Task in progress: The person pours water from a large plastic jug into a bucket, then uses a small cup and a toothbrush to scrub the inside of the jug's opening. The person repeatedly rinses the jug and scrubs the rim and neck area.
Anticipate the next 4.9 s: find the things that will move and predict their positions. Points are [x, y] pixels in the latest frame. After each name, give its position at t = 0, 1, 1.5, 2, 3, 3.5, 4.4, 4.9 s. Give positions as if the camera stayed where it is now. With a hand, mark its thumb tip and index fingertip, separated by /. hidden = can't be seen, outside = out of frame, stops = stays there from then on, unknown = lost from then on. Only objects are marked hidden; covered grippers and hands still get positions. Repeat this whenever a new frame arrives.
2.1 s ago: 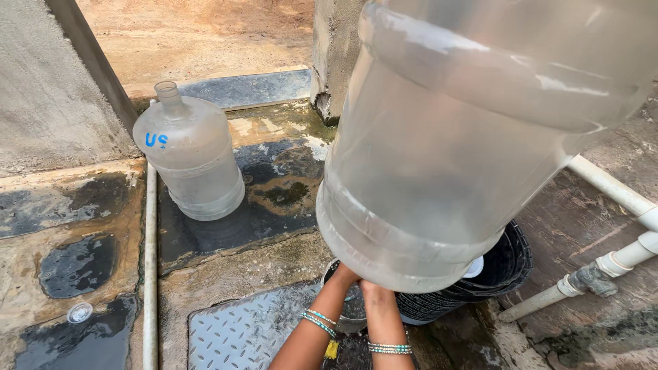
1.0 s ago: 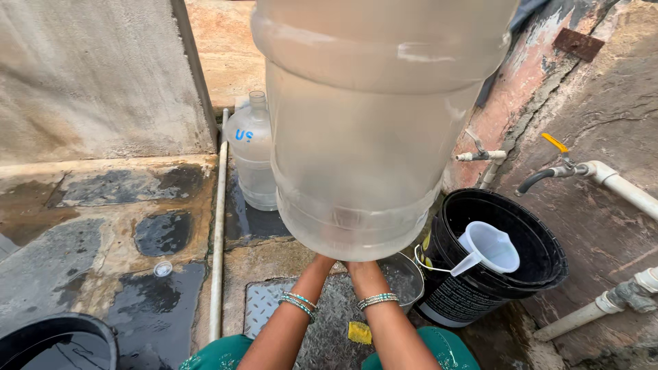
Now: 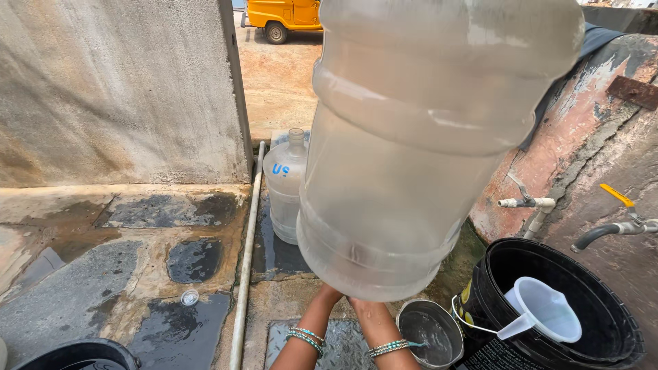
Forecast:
large clear plastic water jug: [416, 144] [364, 124] [392, 142] [200, 157] [248, 156] [356, 150] [324, 154] [369, 150]
left hand: [368, 270]/[361, 252] [370, 257]/[366, 245] [301, 271]/[293, 238] [164, 230]/[200, 204] [190, 229]/[225, 197] [195, 215]/[229, 201] [184, 219]/[219, 205] [210, 231]/[255, 196]
right hand: [369, 242]/[357, 231] [381, 254]/[360, 248] [341, 265]/[351, 251] [313, 274]/[336, 244] [340, 269]/[359, 243] [339, 281]/[350, 249] [333, 285]/[338, 261] [351, 266]/[357, 256]

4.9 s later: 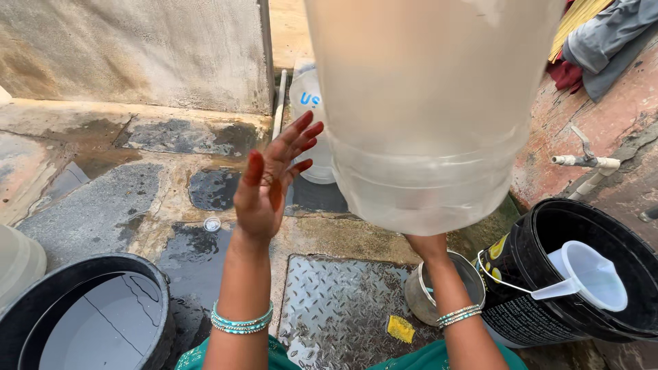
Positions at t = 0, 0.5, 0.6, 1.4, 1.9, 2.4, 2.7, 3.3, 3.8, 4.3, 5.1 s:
large clear plastic water jug: [427, 82] [236, 104] [248, 98] [245, 82] [490, 115] [285, 82] [515, 58] [514, 78] [419, 54] [540, 43] [436, 25]
left hand: [253, 158]/[300, 122] [208, 149]/[247, 129] [205, 152]/[246, 128] [205, 149]/[252, 124] [261, 144]/[286, 115] [228, 144]/[262, 120] [287, 158]/[315, 147] [355, 201]/[376, 200] [345, 201]/[361, 195] [362, 201]/[389, 203] [353, 200]/[380, 197]
right hand: [388, 212]/[395, 202] [372, 236]/[381, 207] [375, 228]/[390, 199] [368, 226]/[384, 196] [381, 222]/[396, 197] [374, 217]/[394, 189] [397, 208]/[404, 186] [374, 190]/[390, 180] [353, 197]/[371, 184] [403, 187]/[416, 173] [371, 204]/[377, 191]

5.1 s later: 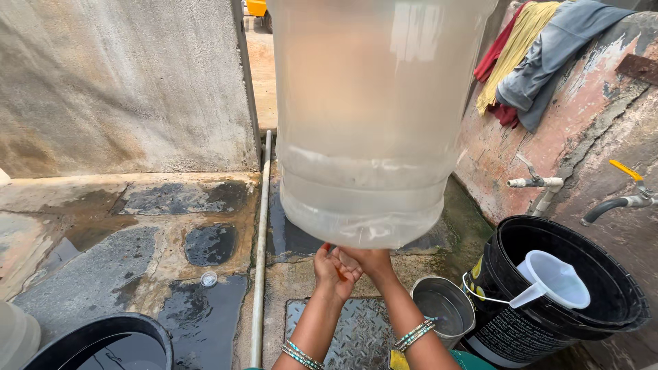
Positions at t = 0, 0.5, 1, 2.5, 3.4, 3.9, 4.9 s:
large clear plastic water jug: [372, 98] [370, 104] [203, 157] [435, 129] [456, 146] [271, 155] [368, 144]
left hand: [330, 241]/[355, 235] [315, 233]/[335, 231] [212, 215]/[228, 198] [259, 223]/[278, 201] [248, 210]/[271, 181] [211, 217]/[241, 195] [246, 221]/[268, 185]
right hand: [343, 240]/[347, 228] [350, 238]/[356, 227] [360, 261]/[375, 235] [375, 243]/[387, 220] [386, 248]/[386, 229] [356, 264]/[367, 235] [349, 259]/[360, 234]

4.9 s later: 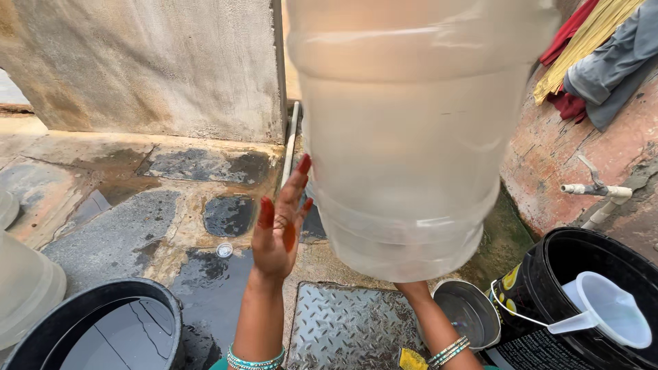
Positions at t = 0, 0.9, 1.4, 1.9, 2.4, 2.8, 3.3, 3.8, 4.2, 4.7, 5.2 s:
large clear plastic water jug: [409, 123] [320, 119] [316, 93] [264, 128] [483, 111] [246, 114] [498, 132] [226, 120] [465, 143] [303, 134] [449, 123]
left hand: [263, 200]/[293, 160] [345, 230]/[360, 221] [338, 236]/[346, 229] [222, 194]/[247, 177] [291, 181]/[324, 151] [206, 172]/[241, 148] [284, 193]/[315, 154] [233, 173]/[269, 155] [329, 196]/[330, 157] [213, 168]/[253, 146] [249, 196]/[314, 151]
right hand: [371, 249]/[385, 223] [337, 247]/[353, 226] [336, 242]/[349, 227] [377, 280]/[379, 246] [406, 240]/[418, 218] [375, 252]/[382, 225] [394, 238]/[413, 212] [356, 262]/[365, 234] [387, 241]/[406, 213] [379, 258]/[391, 221] [420, 230]/[449, 203]

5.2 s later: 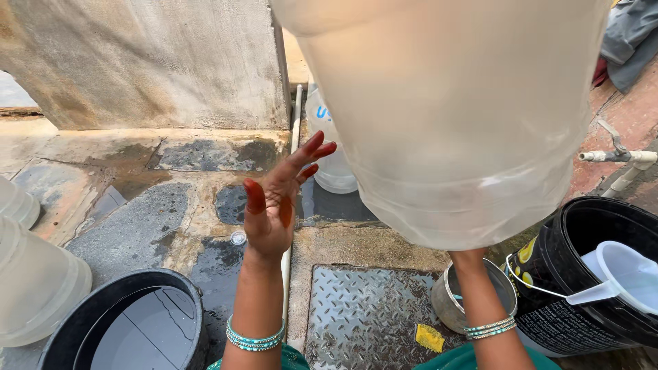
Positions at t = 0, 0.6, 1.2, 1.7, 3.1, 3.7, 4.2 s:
large clear plastic water jug: [452, 98] [271, 100] [454, 97] [385, 103] [347, 121] [515, 100] [267, 121]
left hand: [248, 183]/[311, 135] [220, 172]/[257, 144] [256, 162]/[279, 147] [275, 171]/[288, 134] [213, 165]/[243, 140] [307, 176]/[312, 140] [206, 170]/[241, 134]
right hand: [428, 210]/[457, 181] [386, 235]/[393, 214] [400, 235]/[403, 212] [393, 219]/[409, 193] [388, 229]/[396, 205] [417, 220]/[429, 201] [376, 246]/[382, 223]

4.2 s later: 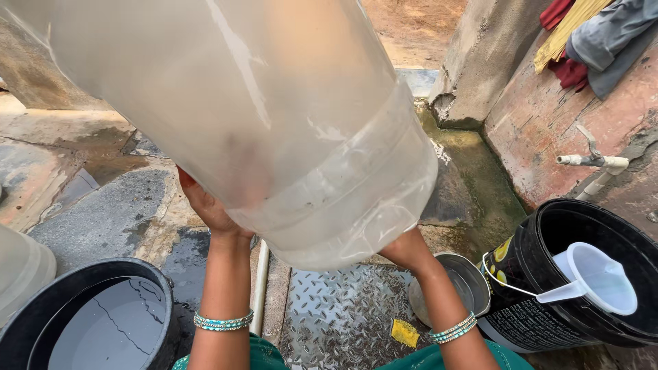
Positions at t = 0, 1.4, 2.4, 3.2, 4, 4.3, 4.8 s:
large clear plastic water jug: [257, 108] [523, 44] [468, 92] [497, 78] hidden outside outside
left hand: [190, 159]/[229, 122] [299, 168]/[320, 157] [377, 211]/[394, 213] [390, 212]/[415, 222] unknown
right hand: [368, 240]/[375, 216] [398, 207]/[409, 189] [385, 207]/[397, 190] [401, 210]/[416, 194] unknown

